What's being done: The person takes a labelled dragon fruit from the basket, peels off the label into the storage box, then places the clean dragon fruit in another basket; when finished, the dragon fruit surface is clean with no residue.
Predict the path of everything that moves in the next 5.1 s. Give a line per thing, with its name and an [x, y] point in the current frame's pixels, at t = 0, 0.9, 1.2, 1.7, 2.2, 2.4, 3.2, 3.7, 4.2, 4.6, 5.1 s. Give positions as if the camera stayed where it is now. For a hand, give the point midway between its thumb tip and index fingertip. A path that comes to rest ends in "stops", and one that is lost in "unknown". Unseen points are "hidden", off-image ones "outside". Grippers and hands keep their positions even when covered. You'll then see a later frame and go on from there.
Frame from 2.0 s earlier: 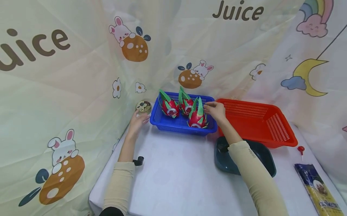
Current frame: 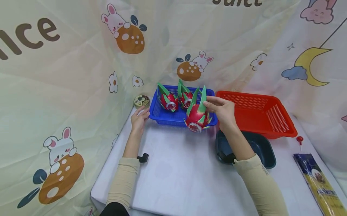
red dragon fruit: [198, 116] [197, 144] [197, 144] [197, 144] [196, 144] [196, 144] [196, 144] [197, 144] [196, 144] stops
red and white sticker label: [195, 127] [195, 154] [196, 153] [197, 153] stops
left hand: [147, 109] [148, 109] [147, 109] [150, 113] [182, 131] [185, 132] [188, 133] [190, 133] [190, 135] stops
right hand: [208, 98] [204, 126] [202, 125] [202, 127] [205, 129] [207, 133] [203, 152] stops

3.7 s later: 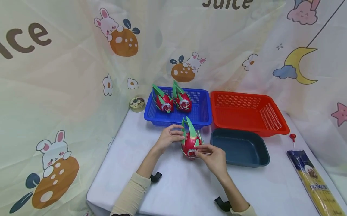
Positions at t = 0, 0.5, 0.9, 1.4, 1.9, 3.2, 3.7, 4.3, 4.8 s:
red dragon fruit: [191, 143] [190, 144] [190, 144] [189, 145] [190, 148] stops
red and white sticker label: [192, 153] [192, 154] [192, 154] [193, 154] [194, 155] [220, 139] [221, 145] stops
left hand: [185, 133] [184, 135] [184, 136] [184, 136] [183, 137] stops
right hand: [198, 151] [197, 152] [197, 152] [198, 151] [199, 150] [225, 133] [225, 139] [225, 140] [220, 138]

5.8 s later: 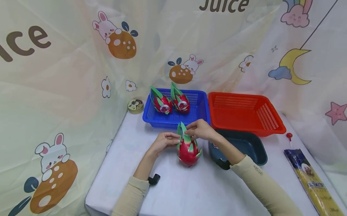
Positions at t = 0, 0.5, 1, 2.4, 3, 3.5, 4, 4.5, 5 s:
red dragon fruit: [188, 151] [190, 149] [208, 130] [225, 107] [223, 108] stops
left hand: [181, 139] [182, 135] [186, 130] [212, 127] [214, 128] [211, 129] [193, 131] [175, 130] [164, 127]
right hand: [186, 131] [192, 130] [213, 110] [231, 91] [227, 93] [225, 91] [198, 87] [182, 89] [179, 93]

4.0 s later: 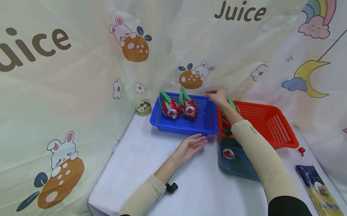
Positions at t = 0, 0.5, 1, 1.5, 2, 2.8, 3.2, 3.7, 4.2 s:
red dragon fruit: [189, 107] [189, 107] [188, 108] [189, 112] [194, 114] [191, 151] [191, 157] stops
red and white sticker label: [190, 111] [190, 111] [189, 112] [184, 114] [188, 117] [188, 156] stops
left hand: [200, 137] [182, 135] [171, 131] [172, 131] [173, 131] [173, 131] [173, 131] [182, 135] [186, 138]
right hand: [208, 93] [191, 94] [188, 98] [190, 98] [201, 98] [199, 134] [197, 141] [201, 138] [200, 149]

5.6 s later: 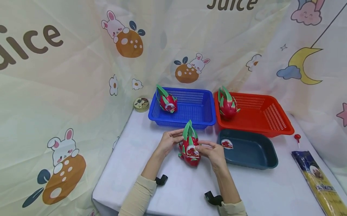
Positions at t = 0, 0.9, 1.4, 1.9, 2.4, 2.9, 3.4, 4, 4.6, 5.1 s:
red dragon fruit: [190, 149] [189, 150] [190, 150] [189, 150] [189, 150] [190, 150] [189, 150] [189, 149] [189, 150] [198, 143]
red and white sticker label: [192, 152] [201, 144] [220, 135] [237, 140] [240, 146] stops
left hand: [185, 134] [185, 134] [185, 134] [185, 134] [184, 134] [184, 134] [184, 134] [184, 134] [184, 133] [186, 126]
right hand: [199, 145] [208, 139] [228, 131] [243, 136] [247, 142] [249, 143] [249, 141] [221, 131] [196, 134] [204, 127]

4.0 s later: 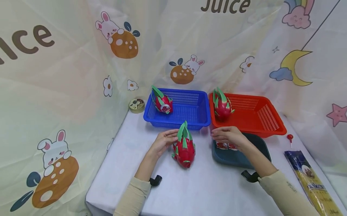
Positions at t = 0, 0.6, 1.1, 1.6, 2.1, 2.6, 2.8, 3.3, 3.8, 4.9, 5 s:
red dragon fruit: [184, 150] [184, 150] [193, 144] [222, 119] [237, 107] [244, 105] [246, 106] [241, 110] stops
left hand: [179, 134] [179, 134] [181, 127] [196, 127] [210, 130] [213, 128] [213, 127] [213, 127] [209, 128] [174, 125] [173, 126]
right hand: [216, 132] [191, 134] [198, 127] [231, 101] [248, 88] [251, 90] [254, 91] [246, 96] [244, 92] [175, 93] [171, 93]

